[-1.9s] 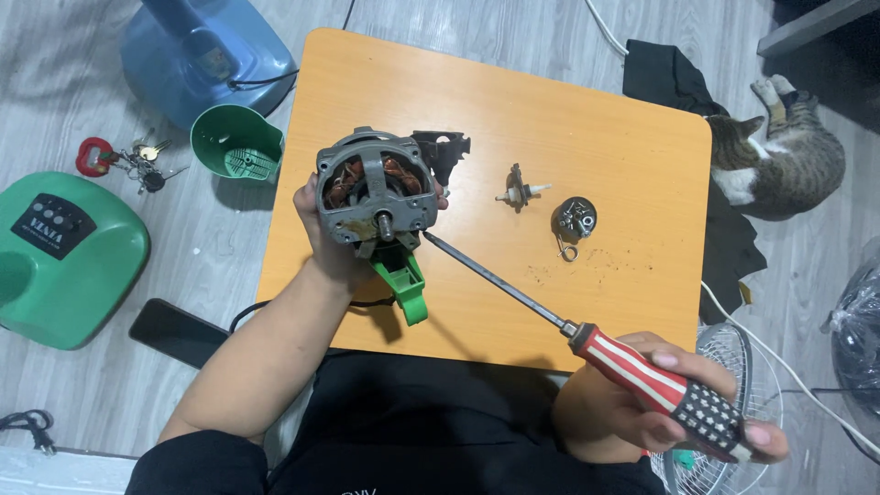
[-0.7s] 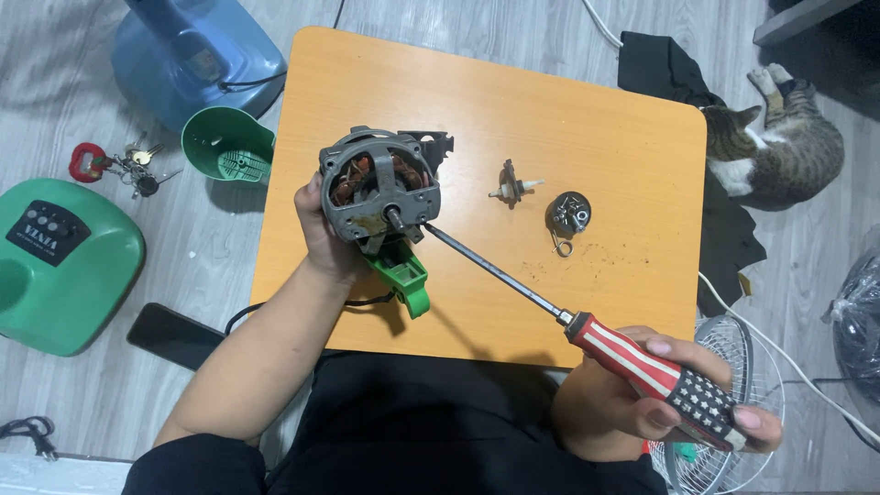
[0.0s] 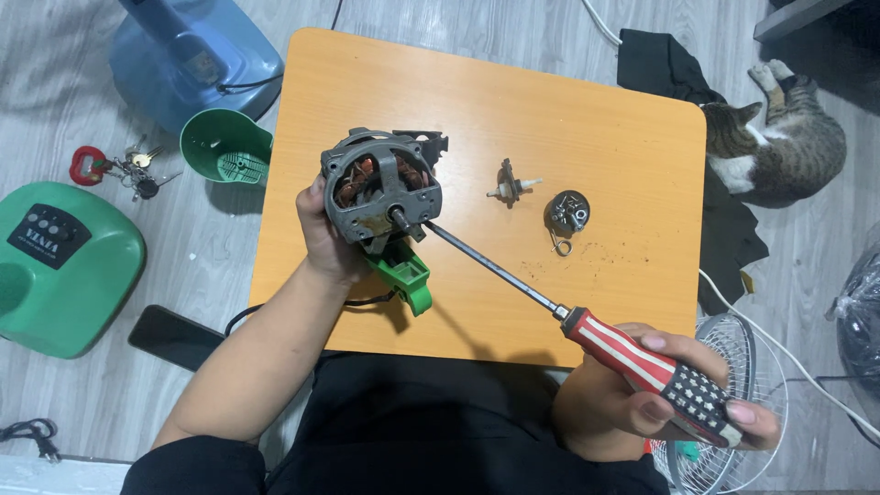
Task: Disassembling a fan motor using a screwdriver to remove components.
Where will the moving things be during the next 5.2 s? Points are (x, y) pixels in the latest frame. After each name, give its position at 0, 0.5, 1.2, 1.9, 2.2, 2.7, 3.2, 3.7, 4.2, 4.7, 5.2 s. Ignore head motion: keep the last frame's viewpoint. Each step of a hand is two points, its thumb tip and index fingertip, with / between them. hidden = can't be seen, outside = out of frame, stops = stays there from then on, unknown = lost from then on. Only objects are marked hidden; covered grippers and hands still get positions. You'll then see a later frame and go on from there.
grey fan motor with green bracket: (382, 193) (388, 206) (380, 192) (384, 199) (368, 182) (379, 185) (375, 177) stops
screwdriver with stars-and-stripes handle: (586, 329) (580, 319) (577, 314) (557, 314) (568, 277) (581, 258) (553, 271) (571, 249) stops
left hand: (332, 207)/(389, 143) (349, 220)/(397, 149) (340, 211)/(382, 147) (345, 210)/(386, 152) (312, 185)/(362, 144) (321, 181)/(372, 144) (323, 170)/(379, 141) (324, 167)/(378, 140) (323, 165)/(375, 138) stops
right hand: (659, 407)/(731, 390) (623, 413)/(727, 408) (628, 396)/(670, 403) (646, 441)/(634, 412) (658, 382)/(739, 291) (666, 332)/(769, 226) (630, 392)/(653, 393) (649, 309)/(785, 292) (635, 313)/(779, 249) (641, 359)/(709, 221) (610, 370)/(728, 219)

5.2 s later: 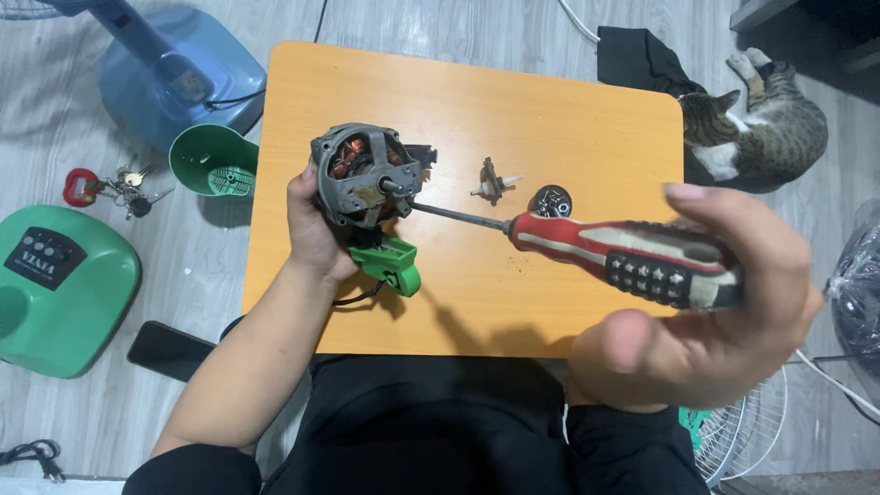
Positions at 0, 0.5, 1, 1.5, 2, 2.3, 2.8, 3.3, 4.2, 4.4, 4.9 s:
screwdriver with stars-and-stripes handle: (543, 234) (544, 224) (536, 240) (538, 229) (546, 233) (554, 223) (561, 213) (558, 220) (559, 219) (549, 233) (546, 249)
right hand: (590, 345)/(694, 190) (625, 278)/(681, 173) (577, 348)/(700, 280) (629, 277)/(656, 274) (644, 296)/(690, 232) (625, 262)/(667, 190) (616, 252)/(709, 152) (598, 301)/(715, 153) (590, 287)/(704, 164) (607, 284)/(703, 273) (601, 338)/(698, 280)

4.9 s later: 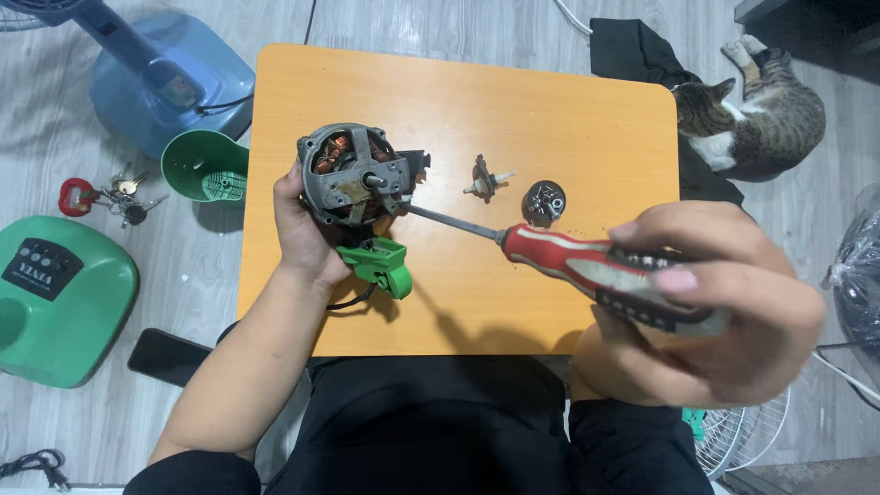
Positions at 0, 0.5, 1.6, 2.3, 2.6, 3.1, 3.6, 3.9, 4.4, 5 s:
grey fan motor with green bracket: (352, 176) (350, 176) (352, 178) (352, 179) (352, 180) (354, 180) (356, 181) (356, 180) (367, 181) (369, 181)
screwdriver with stars-and-stripes handle: (533, 247) (527, 251) (553, 226) (549, 231) (546, 239) (547, 240) (551, 246) (541, 249) (528, 248) (535, 226)
left hand: (300, 169)/(353, 138) (297, 168)/(358, 137) (298, 168)/(361, 137) (298, 169)/(362, 137) (297, 169)/(365, 138) (300, 169)/(361, 138) (305, 167)/(368, 141) (304, 167)/(362, 139) (313, 171)/(367, 149) (317, 171)/(367, 151)
right hand: (593, 336)/(685, 275) (573, 326)/(670, 315) (623, 251)/(754, 222) (614, 265)/(751, 235) (608, 283)/(753, 264) (606, 283)/(750, 270) (610, 303)/(752, 291) (594, 301)/(734, 290) (564, 312)/(627, 265) (575, 284)/(679, 180)

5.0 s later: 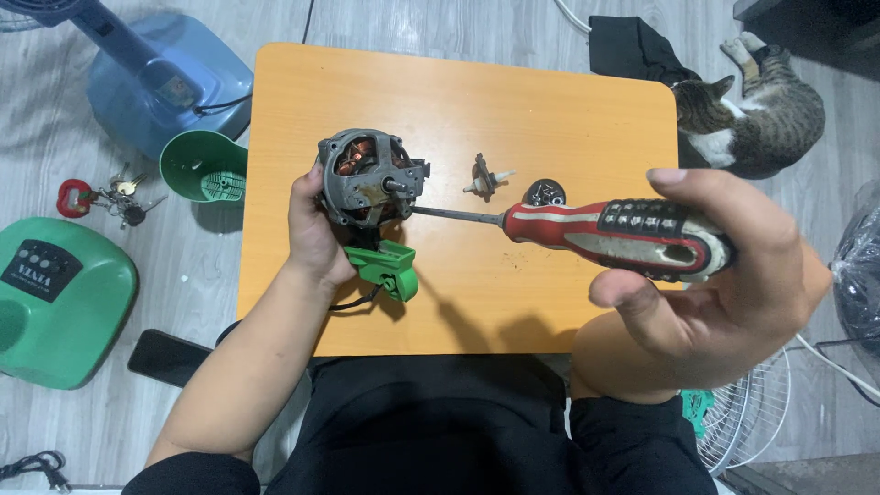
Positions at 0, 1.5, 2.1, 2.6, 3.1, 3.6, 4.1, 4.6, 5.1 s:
grey fan motor with green bracket: (369, 182) (364, 179) (362, 174) (363, 173) (362, 175) (358, 174) (310, 173) (300, 171) (318, 170)
screwdriver with stars-and-stripes handle: (535, 224) (538, 231) (537, 219) (530, 239) (533, 226) (591, 250) (420, 322) stops
small motor housing screw: hidden hidden hidden hidden hidden (397, 207) (367, 195) (361, 191) (373, 180)
left hand: (316, 171)/(366, 151) (313, 169)/(357, 142) (309, 162)/(362, 137) (311, 164)/(355, 136) (312, 163)/(368, 134) (307, 161)/(373, 136) (240, 162)/(329, 134) (227, 165)/(316, 128) (249, 170)/(315, 137)
right hand: (575, 282)/(679, 177) (626, 289)/(727, 250) (595, 278)/(676, 219) (612, 300)/(642, 224) (603, 301)/(726, 275) (682, 201)/(778, 154) (428, 201)/(425, 180) (411, 188)/(425, 168) (386, 184)/(382, 179)

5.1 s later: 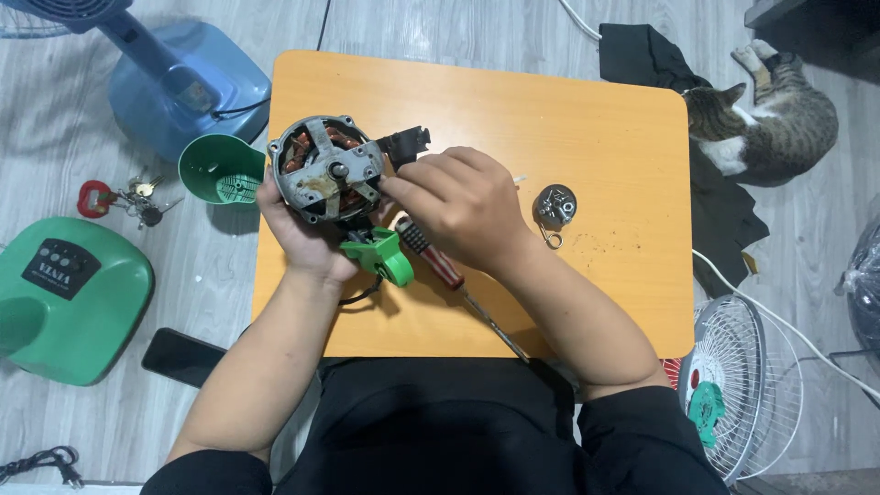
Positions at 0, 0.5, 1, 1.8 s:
small motor housing screw: (381, 182) (384, 181) (382, 183) (520, 172)
left hand: (260, 172)/(325, 139) (262, 164)/(343, 148) (270, 166)/(352, 152) (280, 143)/(354, 143)
right hand: (393, 185)/(390, 180) (397, 186)/(392, 183) (393, 186)/(390, 182) (532, 178)/(530, 168)

